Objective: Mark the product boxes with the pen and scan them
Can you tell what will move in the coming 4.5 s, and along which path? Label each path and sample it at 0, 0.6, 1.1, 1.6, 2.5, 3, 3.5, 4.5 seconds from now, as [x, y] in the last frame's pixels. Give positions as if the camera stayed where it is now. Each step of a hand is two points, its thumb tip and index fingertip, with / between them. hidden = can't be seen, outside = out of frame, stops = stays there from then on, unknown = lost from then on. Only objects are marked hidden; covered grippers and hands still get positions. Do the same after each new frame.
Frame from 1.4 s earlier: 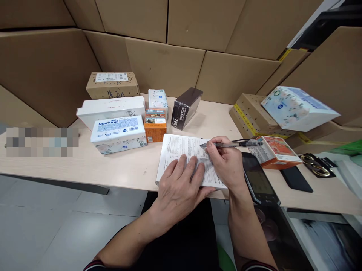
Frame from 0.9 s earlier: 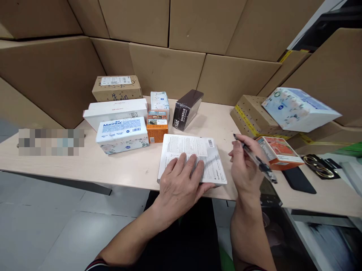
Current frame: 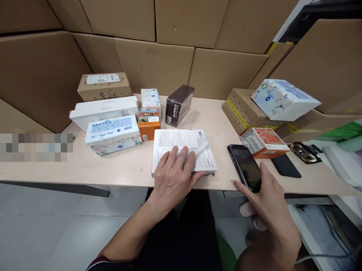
black handheld scanner: [246, 168] [233, 156] [195, 150] [196, 148] [196, 149] [196, 149] [226, 151] [235, 168]
left hand: [202, 171]/[194, 153] [195, 164]/[190, 149] [183, 158]/[183, 141] [184, 155]/[183, 138] [183, 155]/[182, 138] [183, 155]/[180, 139] [182, 157]/[185, 150] [158, 162]/[160, 146]
right hand: [236, 178]/[259, 160] [224, 171]/[251, 151] [193, 164]/[212, 142] [193, 166]/[214, 144] [192, 165]/[213, 144] [192, 165]/[213, 144] [216, 165]/[246, 147] [209, 164]/[204, 170]

